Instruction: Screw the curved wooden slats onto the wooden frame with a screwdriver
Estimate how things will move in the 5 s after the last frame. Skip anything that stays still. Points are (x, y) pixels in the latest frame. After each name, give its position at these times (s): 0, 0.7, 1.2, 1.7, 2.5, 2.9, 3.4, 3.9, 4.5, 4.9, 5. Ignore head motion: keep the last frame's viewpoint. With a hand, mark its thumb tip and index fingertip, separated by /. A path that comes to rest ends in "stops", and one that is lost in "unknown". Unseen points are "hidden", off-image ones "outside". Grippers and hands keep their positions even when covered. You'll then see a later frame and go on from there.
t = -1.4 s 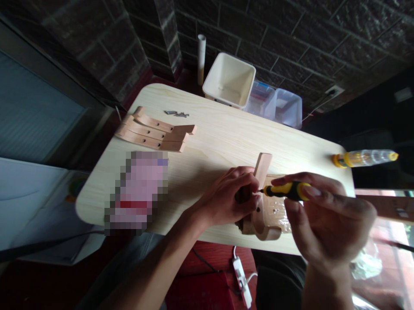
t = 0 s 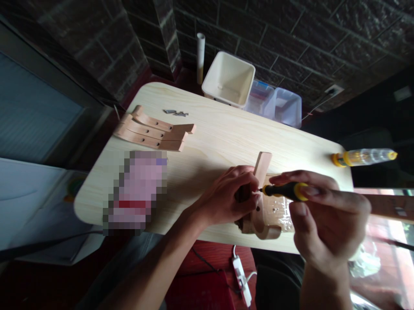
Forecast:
right hand: (289, 204)/(304, 194) (294, 203)/(308, 193) (291, 204)/(307, 193) (291, 207)/(308, 195) (294, 204)/(311, 192) (298, 206)/(316, 193) (297, 207)/(311, 196) (296, 205)/(312, 194) (296, 203)/(318, 194) stops

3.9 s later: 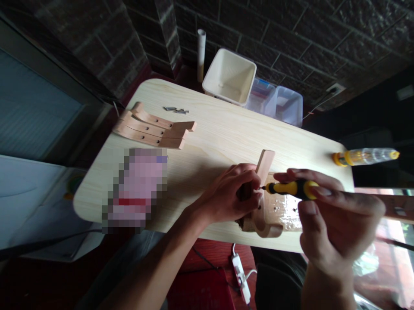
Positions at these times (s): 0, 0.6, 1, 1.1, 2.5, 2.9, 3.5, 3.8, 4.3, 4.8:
right hand: (299, 203)/(316, 192) (299, 202)/(323, 192) (297, 202)/(322, 192) (300, 202)/(325, 193) (294, 201)/(323, 190) (299, 203)/(323, 194) (296, 200)/(316, 190) (302, 203)/(336, 196) (294, 200)/(330, 193) (286, 198)/(316, 188)

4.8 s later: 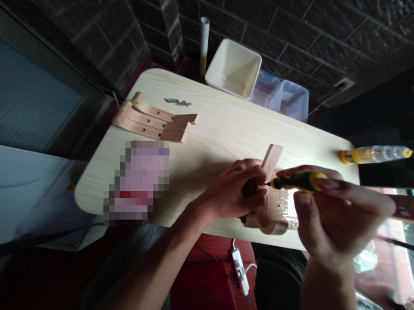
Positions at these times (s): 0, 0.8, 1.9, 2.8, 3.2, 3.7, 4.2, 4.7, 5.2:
right hand: (294, 196)/(333, 186) (295, 199)/(309, 188) (297, 196)/(323, 185) (304, 201)/(329, 190) (303, 199)/(331, 188) (304, 201)/(326, 192) (305, 200)/(329, 192) (306, 200)/(341, 191) (301, 198)/(341, 190)

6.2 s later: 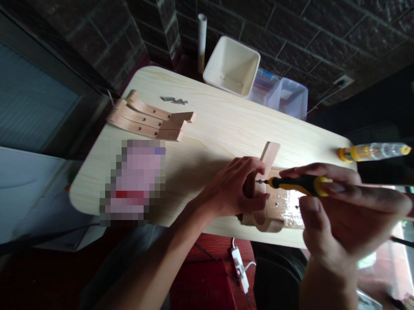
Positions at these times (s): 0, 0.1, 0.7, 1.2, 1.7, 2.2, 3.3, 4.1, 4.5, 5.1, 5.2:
left hand: (266, 197)/(263, 175) (265, 197)/(263, 176) (266, 196)/(262, 176) (259, 197)/(261, 177) (254, 191)/(262, 178) stops
right hand: (296, 198)/(345, 192) (299, 201)/(352, 194) (305, 199)/(342, 186) (305, 194)/(331, 187) (314, 195)/(351, 191) (308, 194)/(341, 185) (305, 196)/(348, 188) (306, 199)/(349, 195) (312, 197)/(346, 190) (313, 198)/(337, 190) (310, 199)/(343, 192)

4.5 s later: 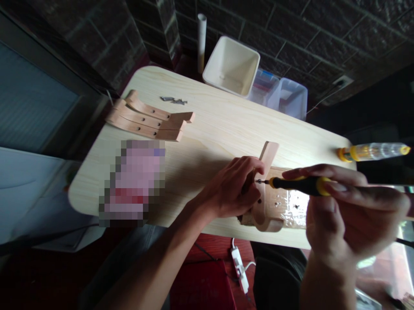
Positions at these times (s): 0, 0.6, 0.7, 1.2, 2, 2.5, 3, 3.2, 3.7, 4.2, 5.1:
right hand: (312, 197)/(346, 190) (312, 198)/(337, 190) (310, 199)/(342, 192) (312, 199)/(345, 193) (314, 201)/(350, 197) (308, 198)/(349, 195) (309, 196)/(343, 191) (310, 196)/(338, 189) (308, 200)/(345, 194) (304, 199)/(336, 191) (302, 200)/(342, 195)

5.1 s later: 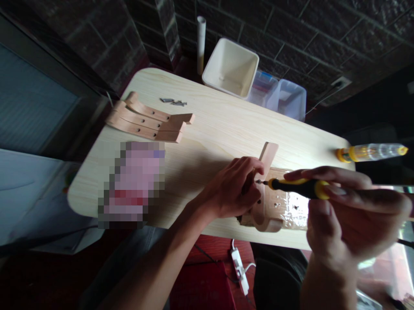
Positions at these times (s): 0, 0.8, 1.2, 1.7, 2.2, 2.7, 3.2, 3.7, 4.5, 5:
left hand: (254, 189)/(262, 177) (254, 189)/(262, 176) (254, 189)/(262, 177) (255, 190)/(261, 177) (260, 194)/(260, 177) (260, 195)/(259, 177) (260, 193)/(270, 178) (262, 195)/(270, 177) (271, 200)/(274, 171) (264, 193)/(261, 139)
right hand: (301, 200)/(340, 196) (300, 201)/(350, 199) (296, 198)/(341, 194) (296, 198)/(346, 196) (294, 199)/(347, 197) (301, 198)/(339, 191) (302, 202)/(337, 192) (305, 201)/(347, 198) (298, 199)/(340, 190) (304, 195)/(336, 184)

